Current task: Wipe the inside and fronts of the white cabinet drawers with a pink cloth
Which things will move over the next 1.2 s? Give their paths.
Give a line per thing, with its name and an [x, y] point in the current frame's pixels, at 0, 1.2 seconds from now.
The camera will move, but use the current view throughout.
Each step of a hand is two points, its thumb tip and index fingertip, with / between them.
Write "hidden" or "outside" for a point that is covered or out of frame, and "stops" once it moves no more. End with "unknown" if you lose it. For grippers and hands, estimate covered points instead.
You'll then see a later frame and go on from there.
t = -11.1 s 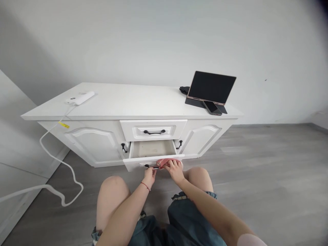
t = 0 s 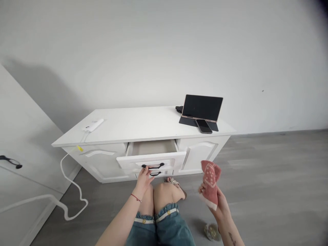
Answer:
pink cloth: [210, 182] [192, 156]
white drawer with black handle: [152, 161] [152, 176]
left hand: [149, 166]/[147, 169] [146, 190]/[146, 188]
right hand: [210, 184]/[209, 185] [191, 153]/[188, 151]

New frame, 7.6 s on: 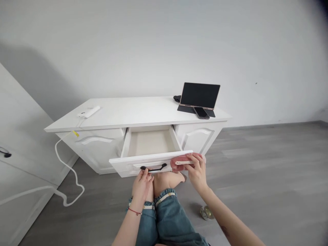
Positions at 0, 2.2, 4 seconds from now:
pink cloth: [182, 163] [136, 168] [191, 186]
white drawer with black handle: [152, 159] [153, 158] [152, 141]
left hand: [148, 169]/[147, 170] [127, 196]/[125, 197] [151, 143]/[147, 148]
right hand: [188, 166]/[181, 165] [137, 170]/[134, 164] [189, 186]/[191, 181]

